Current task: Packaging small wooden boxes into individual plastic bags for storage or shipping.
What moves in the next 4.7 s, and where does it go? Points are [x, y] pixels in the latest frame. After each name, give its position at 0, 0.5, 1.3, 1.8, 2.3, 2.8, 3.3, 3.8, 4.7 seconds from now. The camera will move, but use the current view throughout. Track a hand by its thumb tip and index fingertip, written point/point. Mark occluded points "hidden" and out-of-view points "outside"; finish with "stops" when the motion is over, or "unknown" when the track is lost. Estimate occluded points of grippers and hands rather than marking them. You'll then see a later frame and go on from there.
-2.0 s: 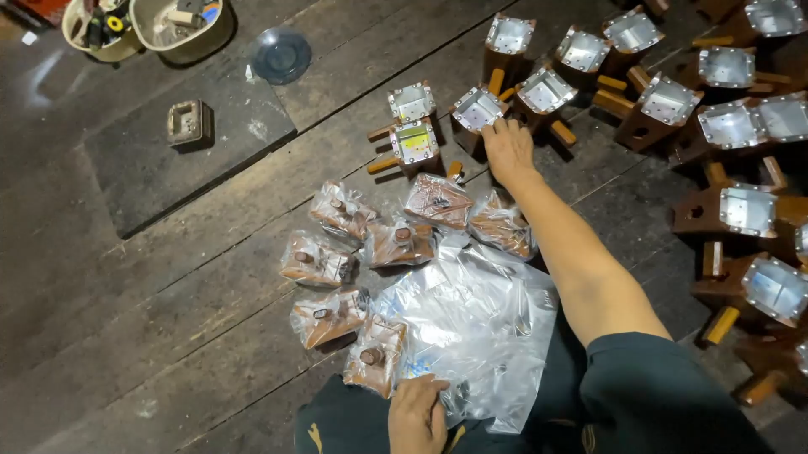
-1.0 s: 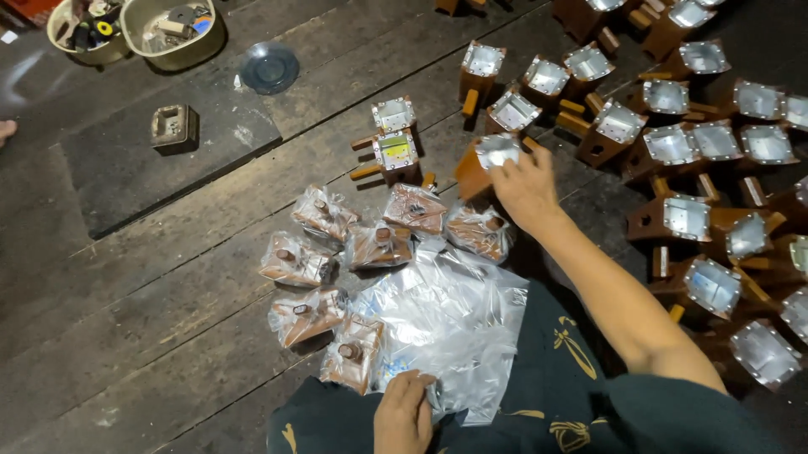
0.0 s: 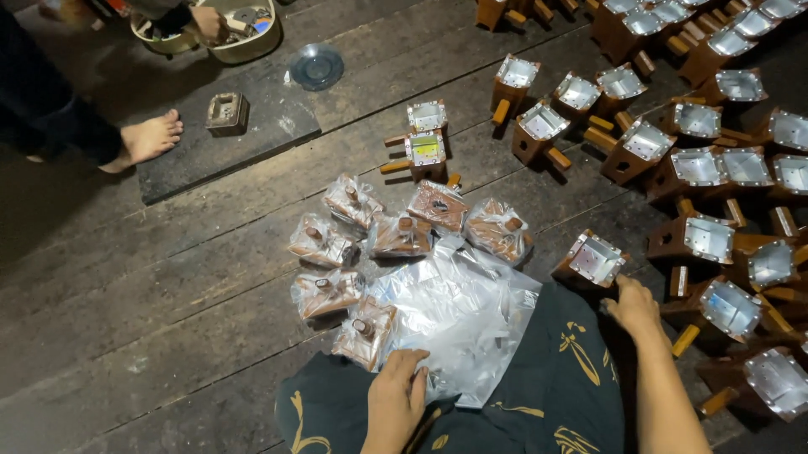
wooden box with metal top: [588, 262] [590, 267] [459, 354] [467, 350] [444, 343] [434, 343] [447, 342] [436, 347] [453, 346]
clear plastic bag: [461, 344] [452, 325] [441, 305] [443, 320] [437, 342] [427, 342] [439, 344] [436, 347] [445, 337]
left hand: [423, 368]/[428, 353] [414, 350]/[413, 333] [408, 352]/[416, 316] [419, 352]/[425, 315] [429, 348]/[429, 321] [424, 359]/[425, 333] [415, 371]/[398, 392] [398, 356]/[404, 368] [408, 323]/[411, 325]
right hand: [605, 302]/[619, 276] [601, 302]/[609, 309] [499, 351]/[511, 349] [508, 345]/[492, 344] [487, 336]/[488, 340] [445, 345]/[465, 328] [489, 325]/[494, 334] [490, 319]/[491, 337] [448, 302]/[448, 295]

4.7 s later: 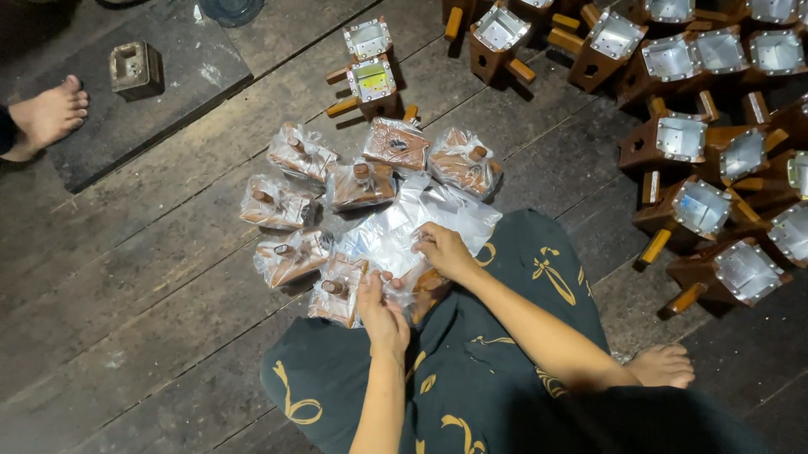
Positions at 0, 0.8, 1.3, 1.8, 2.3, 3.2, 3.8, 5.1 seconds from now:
left hand: [375, 275]/[378, 276] [420, 278]/[401, 251] [400, 276]/[379, 257] [399, 276]/[399, 269] [379, 288]/[382, 287] [396, 270]/[392, 265] [403, 271]/[388, 249] [404, 272]/[387, 254]
right hand: [416, 245]/[415, 238] [413, 248]/[410, 245] [423, 277]/[409, 277] [410, 280]/[404, 277] [444, 261]/[444, 262] [408, 255]/[411, 249] [406, 257]/[402, 250] [408, 261]/[404, 262]

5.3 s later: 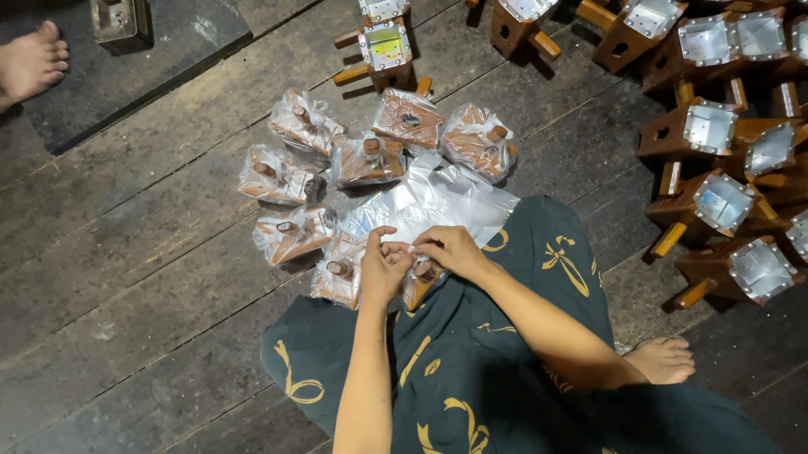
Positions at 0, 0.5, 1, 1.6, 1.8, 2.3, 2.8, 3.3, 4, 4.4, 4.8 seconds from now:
wooden box with metal top: [420, 279] [420, 278] [421, 278] [422, 277] [425, 273] [420, 277] [422, 273] [430, 258] [329, 160] [302, 134] [303, 158]
clear plastic bag: [419, 274] [419, 273] [420, 274] [420, 273] [424, 269] [418, 272] [422, 268] [430, 256] [329, 160] [302, 134] [303, 158]
left hand: [413, 259]/[394, 233] [405, 255]/[399, 236] [399, 256]/[395, 239] [398, 256]/[394, 243] [393, 262]/[397, 242] [393, 265]/[407, 241] [407, 257]/[411, 253] [437, 279]/[435, 258] [314, 163]/[310, 146] [302, 149]/[274, 122] [357, 217]/[325, 196]
right hand: [416, 249]/[415, 246] [414, 245]/[415, 247] [417, 251]/[414, 248] [431, 245]/[431, 247] [439, 235]/[431, 231] [428, 255]/[419, 251] [427, 249]/[422, 251] [443, 227]/[436, 215] [449, 218]/[442, 211] [443, 224]/[451, 200] [423, 245]/[428, 243]

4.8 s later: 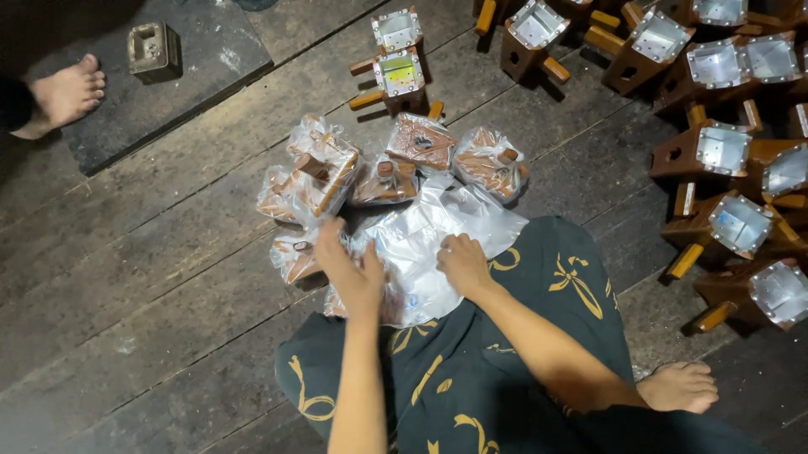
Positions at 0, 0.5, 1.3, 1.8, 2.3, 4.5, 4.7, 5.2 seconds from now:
wooden box with yellow-green metal top: [401, 81] [401, 81] [401, 81] [401, 81] [401, 81] [423, 83] [416, 83] [486, 166]
clear plastic bag: [429, 255] [436, 272] [439, 266] [423, 275] [414, 271] [418, 257] [412, 252] [455, 268]
left hand: [374, 238]/[343, 218] [407, 284]/[401, 259] [412, 282]/[411, 277] [418, 283]/[415, 285] [341, 286]/[339, 281] [452, 300]/[453, 294] [439, 298]/[445, 293] [417, 285]/[415, 291]
right hand: [438, 264]/[442, 262] [452, 255]/[457, 233] [430, 274]/[448, 282] [421, 289]/[427, 290] [481, 243]/[486, 245] [379, 91]/[396, 103] [382, 99]/[387, 94] [490, 209]/[489, 206]

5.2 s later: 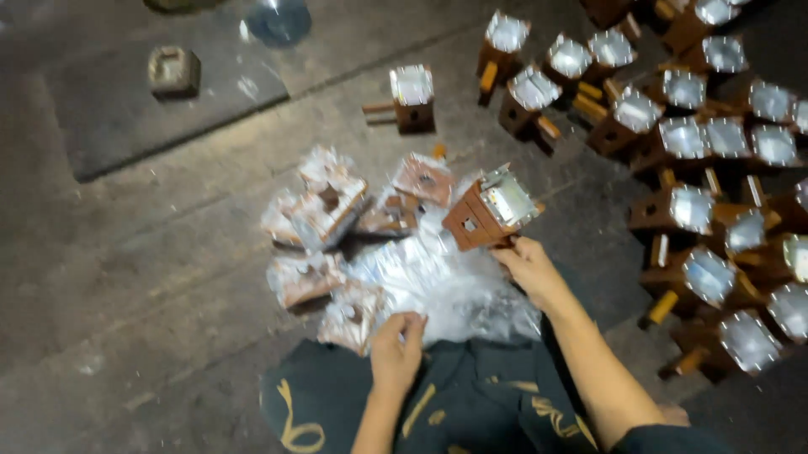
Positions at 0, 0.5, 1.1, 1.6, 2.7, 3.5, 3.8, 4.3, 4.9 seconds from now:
wooden box with yellow-green metal top: [490, 211] [517, 336] [470, 368] [442, 353] [430, 339] [433, 339] [428, 334] [436, 337] [434, 337]
clear plastic bag: [465, 303] [445, 297] [453, 302] [436, 298] [426, 337] [430, 335] [425, 330] stops
left hand: [420, 319]/[417, 325] [404, 322]/[401, 327] [425, 336]/[426, 339] [398, 342]/[404, 348] [385, 355]/[391, 364] [397, 333]/[410, 341] [398, 318]/[398, 319] [426, 329]/[414, 304] [404, 316]/[406, 307]
right hand: [493, 250]/[491, 248] [533, 350]/[533, 359] [495, 355]/[487, 353] [476, 345]/[457, 342] [469, 329]/[477, 324] [455, 314]/[454, 302] [443, 300]/[438, 293] [415, 309]/[412, 306] [437, 291]/[430, 285]

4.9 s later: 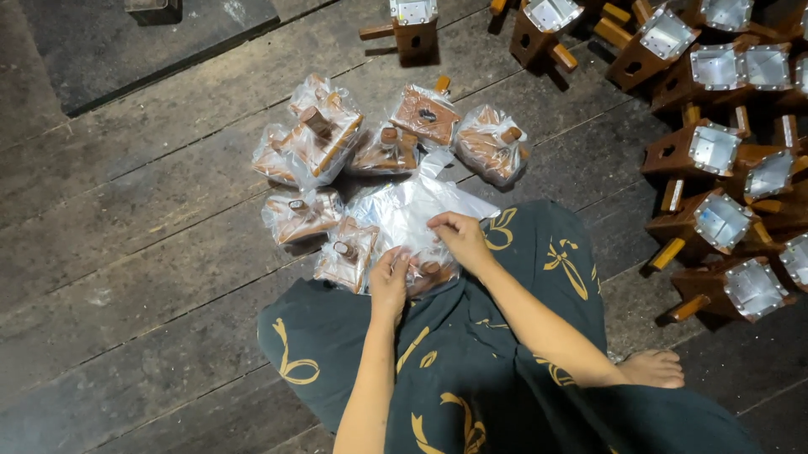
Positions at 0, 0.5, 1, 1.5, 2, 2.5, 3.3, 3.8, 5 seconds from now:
left hand: [400, 254]/[402, 247] [421, 268]/[403, 244] [406, 263]/[394, 246] [403, 260]/[407, 253] [383, 278]/[383, 278] [393, 268]/[399, 270] [417, 263]/[408, 251] [399, 261]/[394, 244] [396, 265]/[397, 253]
right hand: [433, 229]/[426, 224] [416, 235]/[408, 229] [421, 263]/[417, 264] [414, 264]/[410, 258] [452, 252]/[449, 252] [429, 243]/[433, 243] [412, 252]/[410, 243] [417, 261]/[416, 262] [438, 250]/[429, 240]

